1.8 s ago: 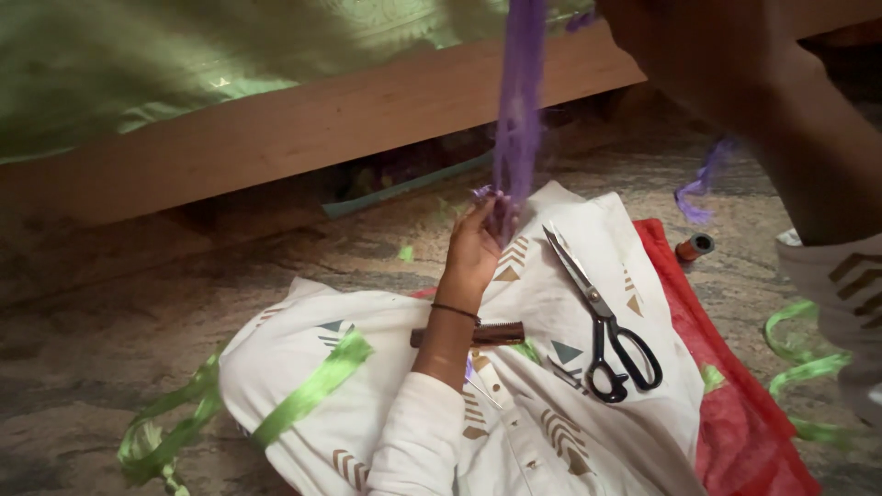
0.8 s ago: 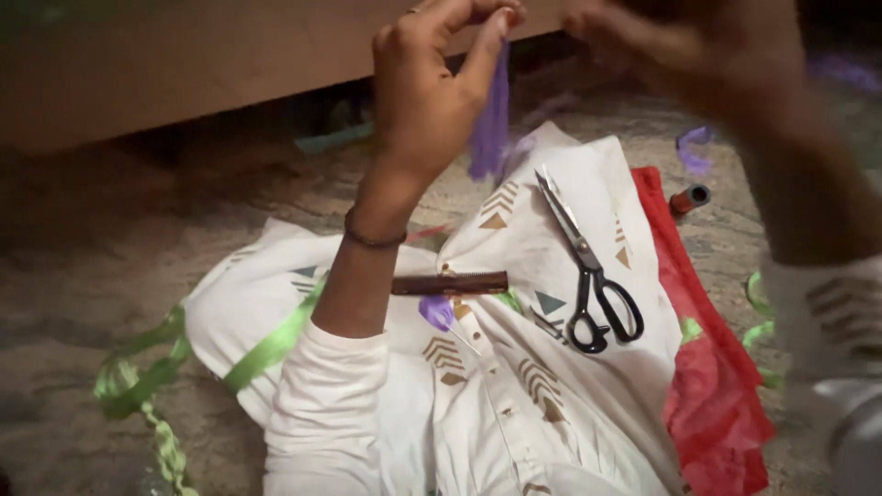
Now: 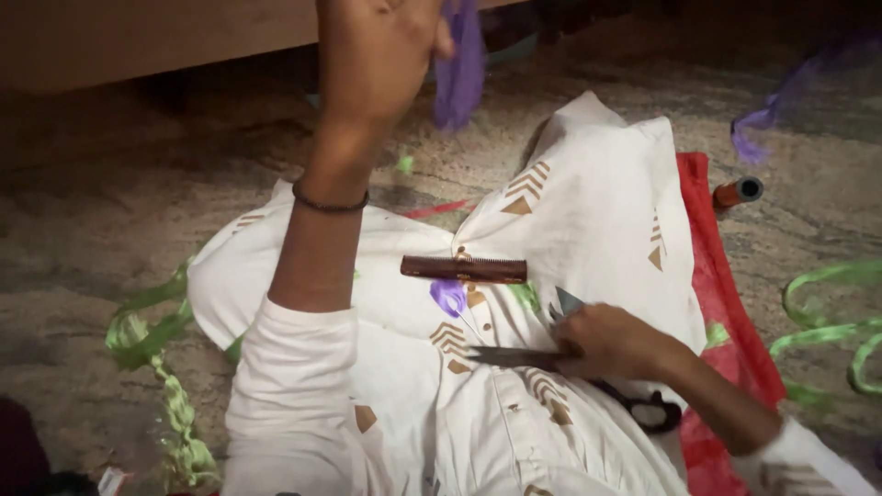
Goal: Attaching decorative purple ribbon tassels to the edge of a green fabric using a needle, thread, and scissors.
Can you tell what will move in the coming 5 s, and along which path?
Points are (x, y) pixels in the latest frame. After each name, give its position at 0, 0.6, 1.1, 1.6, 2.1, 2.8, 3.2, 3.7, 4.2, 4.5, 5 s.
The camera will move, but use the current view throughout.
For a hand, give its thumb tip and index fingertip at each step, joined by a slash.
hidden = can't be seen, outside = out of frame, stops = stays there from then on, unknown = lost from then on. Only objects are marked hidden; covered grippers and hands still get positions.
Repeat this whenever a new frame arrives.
purple silk thread tassel bundle: (460, 66) (619, 44) (644, 177) (602, 203) (588, 203) (570, 206) (572, 210) (564, 210) (564, 214) (560, 214) (553, 218)
brown comb: (464, 269) (497, 251) (626, 266) (656, 207) (671, 157) (642, 166) (692, 145) (693, 155) (701, 242) (695, 219) (676, 254)
sewing needle: hidden hidden (586, 204) (517, 228) (501, 220) (480, 224) (476, 228) (467, 228) (461, 225) (461, 227) (455, 222)
left hand: outside outside (573, 236)/(584, 234) (513, 248)/(525, 242) (495, 244)/(505, 236) (477, 248)/(483, 237) (473, 251)/(476, 239) (465, 249)/(468, 239) (461, 246)/(463, 237) stops
right hand: (566, 368)/(565, 347) (551, 287)/(535, 257) (687, 287)/(679, 262) (684, 203)/(695, 181) (688, 205)/(695, 196) (657, 211)/(664, 206) (699, 190)/(707, 194) (705, 195)/(709, 195) (717, 265)/(703, 263) (669, 249)/(667, 232) (870, 329)/(861, 319)

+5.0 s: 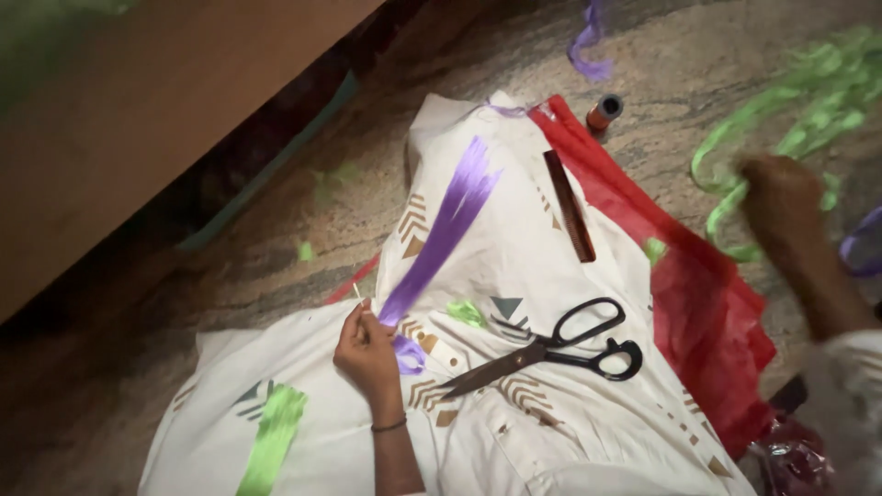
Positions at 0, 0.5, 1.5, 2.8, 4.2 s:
purple silk thread tassel bundle: (444, 234) (439, 237) (436, 240) (376, 229) (249, 142)
sewing needle: (357, 291) (359, 292) hidden (294, 133) (215, 75)
left hand: (369, 312)/(369, 299) (359, 311)/(362, 301) (365, 311)/(369, 305) (294, 183)/(319, 168) (224, 137)/(235, 128)
right hand: (755, 180)/(744, 175) (687, 181)/(686, 167) outside (326, 167)/(293, 157) (165, 18)/(159, 26)

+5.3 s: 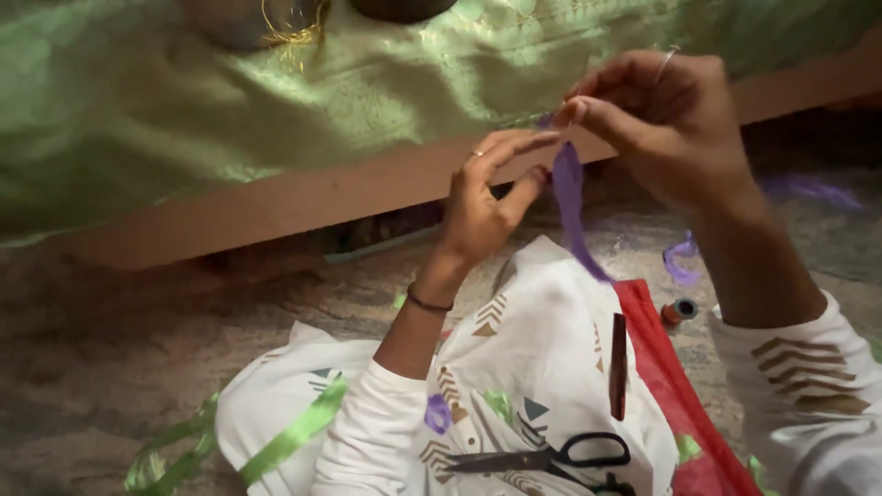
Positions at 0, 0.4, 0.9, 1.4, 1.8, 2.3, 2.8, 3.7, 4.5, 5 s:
purple silk thread tassel bundle: (569, 193) (521, 197) (491, 209) (492, 225) (476, 231) (543, 232) (515, 245) (502, 217) (502, 223) (493, 203)
sewing needle: (579, 91) (522, 109) (495, 148) (486, 166) (479, 167) hidden hidden hidden hidden (477, 138)
green satin fabric with gold pattern: (358, 90) (358, 90) (358, 90) (358, 90) (358, 90) (358, 90) (387, 106) (425, 95) (432, 86) (427, 87)
left hand: (536, 170)/(543, 138) (504, 163)/(506, 150) (477, 177)/(484, 174) (470, 198)/(474, 197) (470, 198)/(479, 193) (425, 164)/(428, 158) (473, 164)/(476, 164) (468, 166)/(476, 172) (471, 162)/(476, 166) (472, 161)/(476, 162)
right hand: (577, 108)/(574, 95) (519, 116)/(521, 111) (498, 126)/(498, 123) (488, 149)/(488, 145) (483, 150)/(484, 144) (542, 162)/(532, 152) (496, 193)/(494, 186) (489, 184)/(486, 180) (489, 184)/(488, 179) (514, 186)/(514, 176)

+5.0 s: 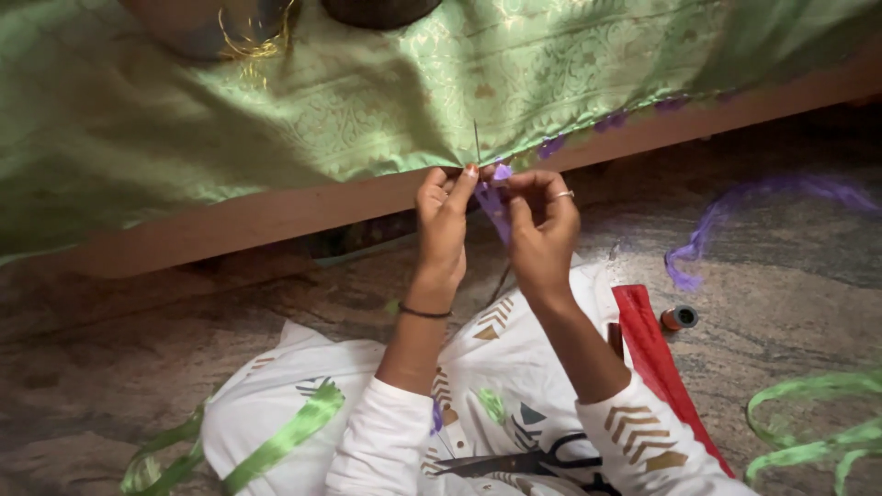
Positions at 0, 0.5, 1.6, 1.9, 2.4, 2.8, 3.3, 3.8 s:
purple silk thread tassel bundle: (492, 211) (493, 218) (497, 225) (494, 232) (501, 233) (505, 234) (489, 233) (510, 206)
left hand: (471, 166)/(476, 167) (472, 167)/(477, 170) (475, 165)/(480, 169) (473, 166)/(478, 172) (478, 166)/(483, 169) (476, 167)/(479, 176) (474, 166)/(480, 173) (491, 170)/(489, 164)
right hand: (515, 194)/(515, 184) (511, 164)/(514, 162) (493, 197)/(491, 189) (488, 188)/(486, 180) (495, 202)/(494, 194) (496, 202)/(494, 194) (485, 188)/(484, 179) (511, 142)/(512, 131)

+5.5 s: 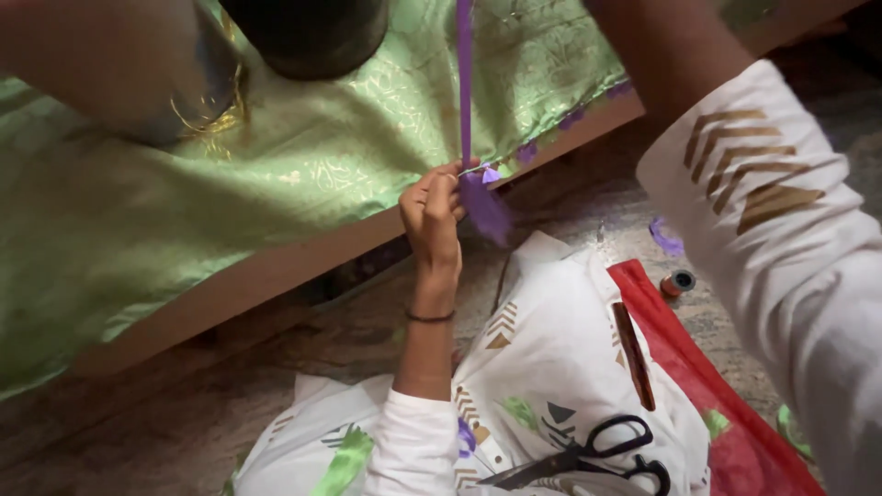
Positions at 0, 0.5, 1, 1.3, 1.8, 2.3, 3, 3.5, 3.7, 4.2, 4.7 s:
purple silk thread tassel bundle: (466, 131) (461, 120) (533, 177) (484, 244) (462, 222) (477, 205) (463, 200) (468, 218) (464, 210) (469, 209) (462, 222)
brown comb: (633, 355) (633, 355) (633, 355) (633, 355) hidden hidden (634, 248) (505, 185) (527, 211) (547, 204) (562, 329)
green satin fabric with gold pattern: (386, 131) (374, 137) (369, 122) (373, 122) (373, 119) (413, 115) (403, 107) (371, 106) (364, 110) (376, 111) (366, 105)
left hand: (447, 175)/(467, 164) (446, 179)/(466, 167) (456, 184)/(438, 171) (455, 182)/(438, 184) (448, 197)/(437, 196) (470, 185)/(472, 190) (450, 170)/(462, 173) (451, 172)/(460, 177) (447, 172)/(459, 177) (462, 175)/(471, 177) (460, 189)/(471, 187)

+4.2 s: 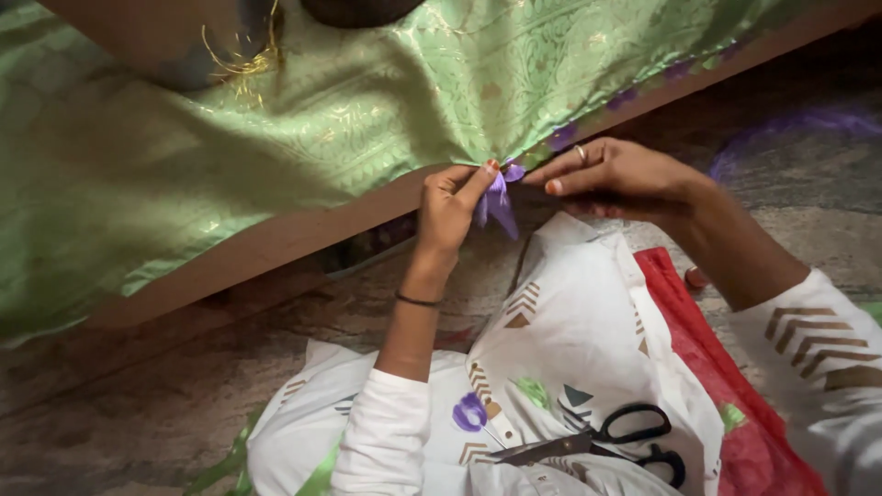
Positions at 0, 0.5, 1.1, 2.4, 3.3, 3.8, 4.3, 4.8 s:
purple silk thread tassel bundle: (496, 204) (488, 218) (491, 214) (500, 230) (483, 224) (486, 213) (487, 212) (494, 220)
brown comb: (586, 207) (589, 334) stops
green satin fabric with gold pattern: (407, 96) (397, 90) (399, 95) (314, 150) (397, 100) (408, 95) (414, 93) (417, 98)
left hand: (492, 168)/(500, 171) (489, 183)/(500, 181) (477, 183)/(487, 175) (494, 187)/(494, 195) (483, 179)/(479, 177) stops
right hand: (554, 184)/(535, 183) (583, 263)/(566, 241) (494, 186)/(483, 192) (286, 17)/outside unknown

